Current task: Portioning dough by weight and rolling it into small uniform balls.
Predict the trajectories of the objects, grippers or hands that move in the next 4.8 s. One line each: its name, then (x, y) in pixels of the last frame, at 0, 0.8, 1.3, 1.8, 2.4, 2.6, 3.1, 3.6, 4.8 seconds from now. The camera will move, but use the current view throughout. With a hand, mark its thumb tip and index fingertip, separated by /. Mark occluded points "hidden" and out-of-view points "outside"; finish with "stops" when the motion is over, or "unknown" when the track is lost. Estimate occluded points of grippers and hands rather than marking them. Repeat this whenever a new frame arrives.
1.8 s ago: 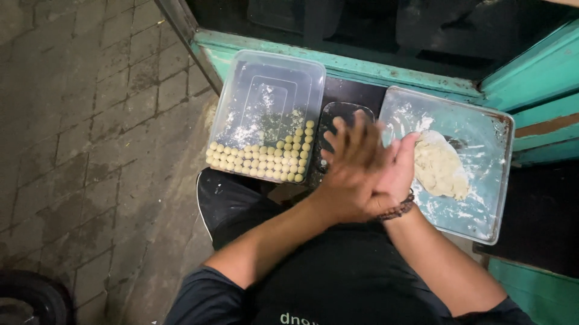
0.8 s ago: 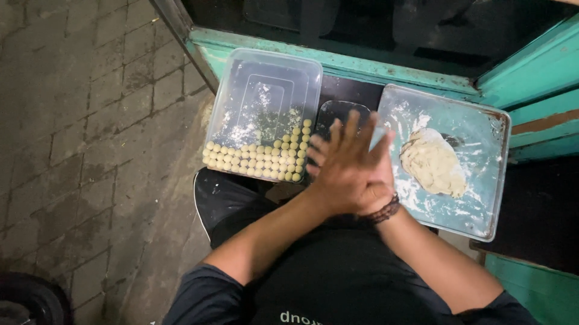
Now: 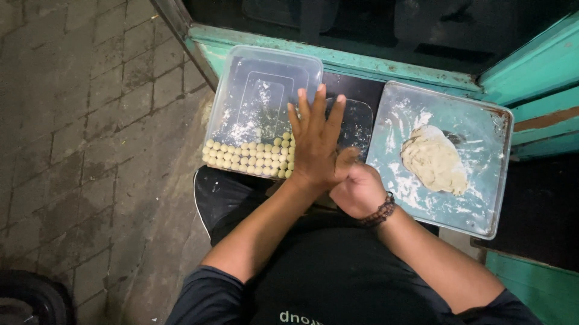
small pale dough ball: hidden (337, 156) (242, 137) (224, 143) (217, 143) (214, 143) (208, 142) stops
left hand: (362, 153)/(343, 97) (342, 160)/(343, 152) (246, 138)/(242, 130) (228, 141)/(229, 134) (237, 149)/(241, 143) (244, 149)/(242, 136) (293, 164)/(294, 158) (319, 196)/(320, 191) (317, 196)/(320, 192)
right hand: (341, 164)/(323, 163) (379, 136)/(352, 130) (429, 157)/(416, 155) (454, 168)/(450, 168) (459, 171)/(456, 171) (472, 179)/(472, 177) (464, 196)/(468, 191) (451, 188)/(466, 187) (451, 192)/(457, 185)

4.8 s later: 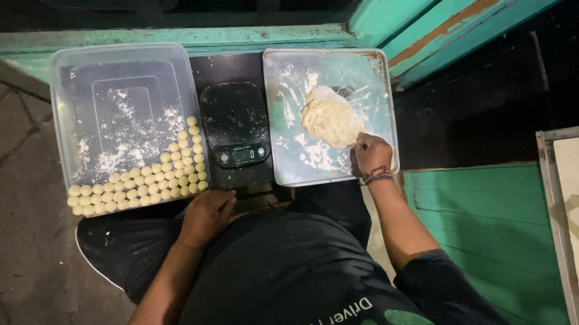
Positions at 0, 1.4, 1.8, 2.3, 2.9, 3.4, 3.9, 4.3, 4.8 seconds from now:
small pale dough piece: hidden (353, 126) (267, 133) (239, 126) (237, 126) stops
right hand: (358, 143)/(361, 135) (356, 123)/(355, 119) (263, 127)/(270, 120) (242, 123)/(241, 125) (289, 127)/(284, 125) (302, 127)/(299, 126) (256, 126)/(250, 123) (241, 126)/(237, 124) (239, 130)/(237, 126)

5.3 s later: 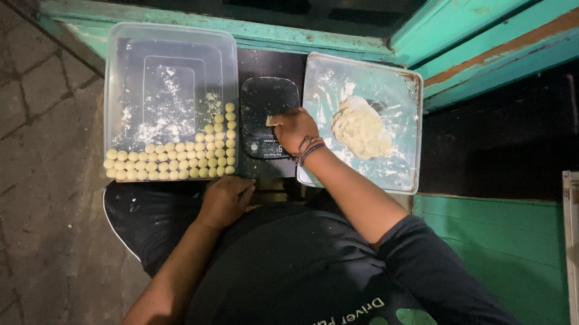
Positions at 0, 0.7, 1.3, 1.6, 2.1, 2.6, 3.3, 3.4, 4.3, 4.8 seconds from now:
small pale dough piece: (271, 121) (275, 116) (277, 115) (277, 115) (277, 115) (287, 116) (276, 117) stops
left hand: (253, 187)/(254, 182) (255, 186)/(256, 181) (253, 187)/(256, 182) (255, 187)/(258, 181) (255, 188)/(257, 184) (267, 191)/(268, 188) (254, 193)/(256, 195) (255, 194)/(257, 195) (250, 190)/(254, 184) (252, 188)/(255, 182)
right hand: (279, 125)/(272, 122) (281, 127)/(280, 117) (326, 119)/(325, 120) (352, 130)/(354, 131) (302, 125)/(297, 115) (288, 119)/(286, 112) (358, 117)/(361, 122) (359, 119)/(362, 127) (316, 111)/(312, 112) (363, 122)/(364, 125)

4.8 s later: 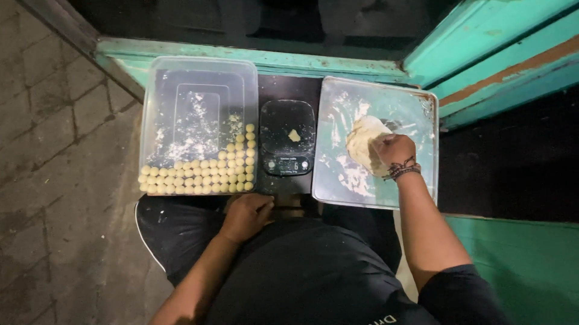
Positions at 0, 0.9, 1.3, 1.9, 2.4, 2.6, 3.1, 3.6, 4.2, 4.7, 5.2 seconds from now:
left hand: (270, 204)/(274, 197) (271, 205)/(274, 199) (267, 192)/(267, 185) (265, 133)/(277, 129) (324, 181)/(301, 135) (341, 219)/(337, 162) (331, 202)/(309, 149) (345, 232)/(343, 168) (334, 213)/(318, 151) (345, 226)/(351, 162) (333, 182)/(316, 130)
right hand: (379, 141)/(380, 144) (303, 140)/(298, 132) (291, 140)/(291, 133) (293, 164)/(285, 157) (344, 150)/(279, 132) (337, 174)/(283, 127) (354, 148)/(282, 139) (359, 136)/(295, 110) (356, 146)/(290, 136) (347, 177)/(302, 127) (337, 144)/(277, 128)

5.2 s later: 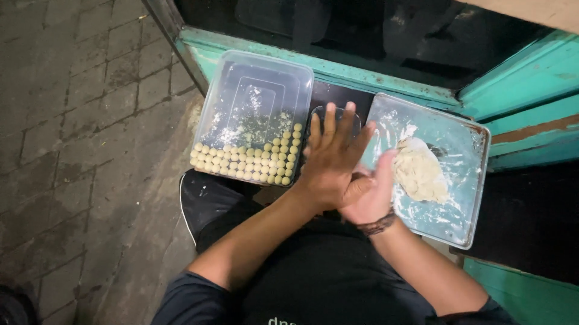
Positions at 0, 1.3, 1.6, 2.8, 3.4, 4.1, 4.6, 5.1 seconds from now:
left hand: (381, 183)/(378, 129) (397, 218)/(403, 157) (391, 208)/(394, 152) (382, 192)/(377, 136) (383, 194)/(383, 139) (389, 205)/(393, 151) (374, 183)/(371, 132) (378, 189)/(372, 134)
right hand: (394, 147)/(340, 122) (411, 148)/(359, 113) (403, 140)/(354, 118) (403, 145)/(357, 119) (392, 152)/(339, 128) (383, 145)/(330, 122) (379, 149)/(327, 129) (382, 144)/(330, 128)

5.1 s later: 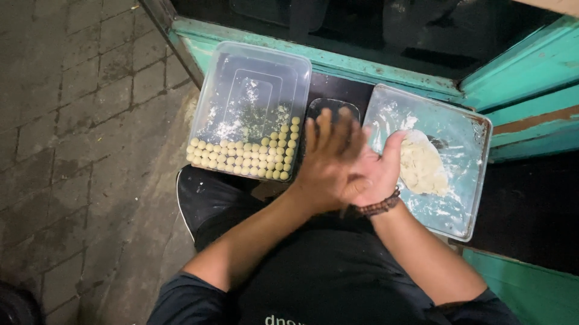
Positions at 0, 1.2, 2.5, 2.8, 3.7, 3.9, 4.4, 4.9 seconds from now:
small pale dough piece: hidden hidden hidden hidden hidden hidden (342, 157) (326, 158)
left hand: (377, 185)/(370, 128) (376, 181)/(367, 127) (375, 178)/(367, 124) (368, 167)/(356, 113) (347, 156)/(334, 108) (347, 157)/(342, 139) (346, 160)/(346, 148) (335, 158)/(334, 144)
right hand: (380, 140)/(326, 124) (399, 133)/(346, 119) (388, 130)/(354, 118) (377, 136)/(322, 123) (346, 139)/(317, 127) (344, 140)/(325, 125) (359, 138)/(330, 126) (335, 148)/(331, 133)

